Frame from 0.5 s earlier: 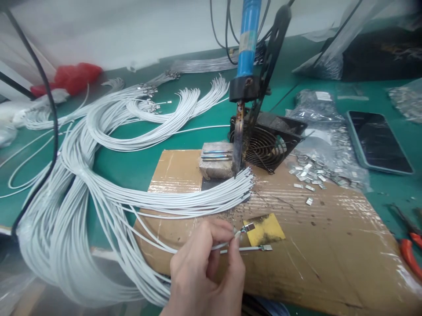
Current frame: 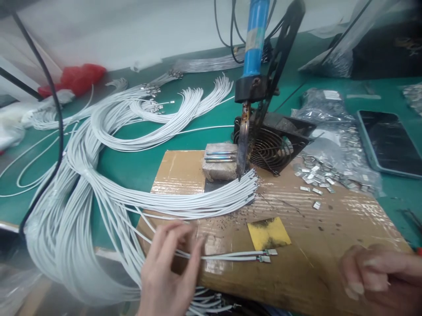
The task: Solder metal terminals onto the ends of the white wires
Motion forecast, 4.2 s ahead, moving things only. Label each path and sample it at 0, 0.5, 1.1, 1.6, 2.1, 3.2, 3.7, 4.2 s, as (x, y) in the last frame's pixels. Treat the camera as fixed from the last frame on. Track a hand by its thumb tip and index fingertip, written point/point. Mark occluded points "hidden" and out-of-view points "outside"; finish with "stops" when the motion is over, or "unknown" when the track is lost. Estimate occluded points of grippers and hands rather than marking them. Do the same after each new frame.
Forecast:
white wire: hidden (196, 231) (225, 246) (219, 249) (220, 251) (225, 254) (216, 251) (214, 252)
small metal terminal: hidden hidden hidden (246, 238) (247, 246) (250, 251) (248, 244) (245, 238)
thin solder wire: hidden outside (403, 274) (313, 277) (319, 284) (328, 288) (321, 284) (315, 280)
left hand: (196, 238)/(195, 230) (175, 236)/(174, 235) (238, 234)/(237, 241) (243, 234)/(235, 251) (245, 237)/(237, 260) (237, 250)/(245, 265) (242, 230)/(237, 248) (244, 236)/(233, 245)

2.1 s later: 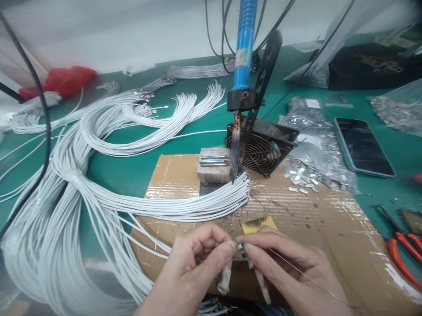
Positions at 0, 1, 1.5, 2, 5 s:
left hand: (240, 237)/(233, 261) (232, 251)/(240, 265) (237, 231)/(232, 248) (239, 236)/(229, 246) unknown
right hand: (242, 247)/(234, 246) (248, 253)/(247, 266) unknown

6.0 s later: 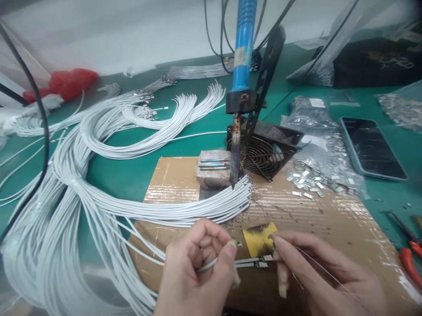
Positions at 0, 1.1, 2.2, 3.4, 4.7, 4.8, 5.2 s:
white wire: (210, 264) (214, 261) (213, 224) (211, 202) stops
small metal terminal: (238, 244) (243, 240) (236, 212) (236, 189) stops
thin solder wire: (320, 266) (310, 277) (292, 254) hidden (282, 223) stops
left hand: (244, 240)/(230, 255) (248, 247)/(236, 259) (237, 215)/(229, 221) (232, 190)/(226, 196) stops
right hand: (271, 241)/(268, 243) (245, 240)/(244, 249) (275, 221)/(271, 239) unknown

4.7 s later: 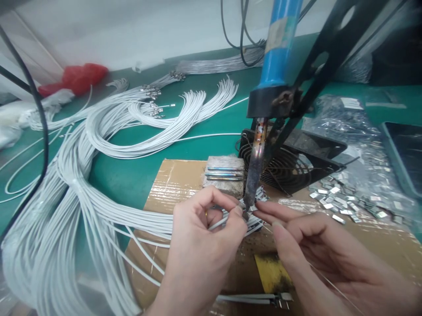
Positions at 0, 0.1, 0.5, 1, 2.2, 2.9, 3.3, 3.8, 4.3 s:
right hand: (275, 223)/(279, 249) (274, 223)/(278, 249) (272, 222)/(275, 248) (268, 222)/(276, 247) (270, 222)/(275, 247) (269, 226)/(275, 242) (268, 228)/(274, 246) stops

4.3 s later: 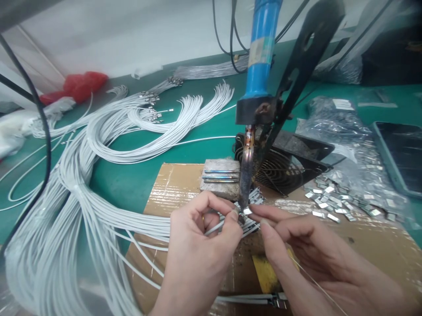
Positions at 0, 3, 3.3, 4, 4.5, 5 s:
white wire: (215, 228) (215, 229) (213, 230) (215, 230) (216, 232) (212, 284)
small metal terminal: (247, 212) (247, 213) (246, 214) (247, 213) (248, 219) (249, 256)
thin solder wire: (310, 277) hidden (306, 282) (307, 281) (311, 288) outside
left hand: (237, 215)/(235, 222) (237, 217)/(235, 226) (236, 215)/(234, 224) (240, 213)/(238, 222) (240, 220)/(235, 227) (248, 262)/(238, 273)

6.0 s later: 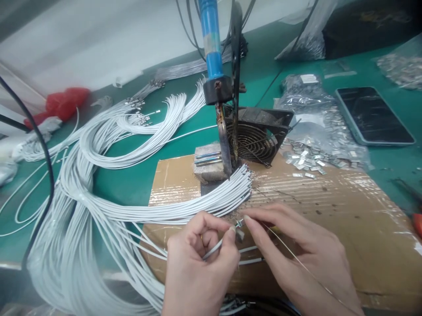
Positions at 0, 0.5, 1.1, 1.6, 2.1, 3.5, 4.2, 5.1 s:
thin solder wire: (302, 265) (308, 253) (312, 255) (311, 255) (311, 256) (348, 251) (290, 203) hidden
yellow sponge: hidden hidden hidden hidden hidden (256, 229) (229, 195) (276, 230)
right hand: (250, 219)/(242, 218) (250, 225)/(240, 221) (248, 221)/(236, 218) (246, 220)/(237, 217) (246, 220)/(238, 218) (265, 218)/(270, 207) (241, 192)/(249, 184) unknown

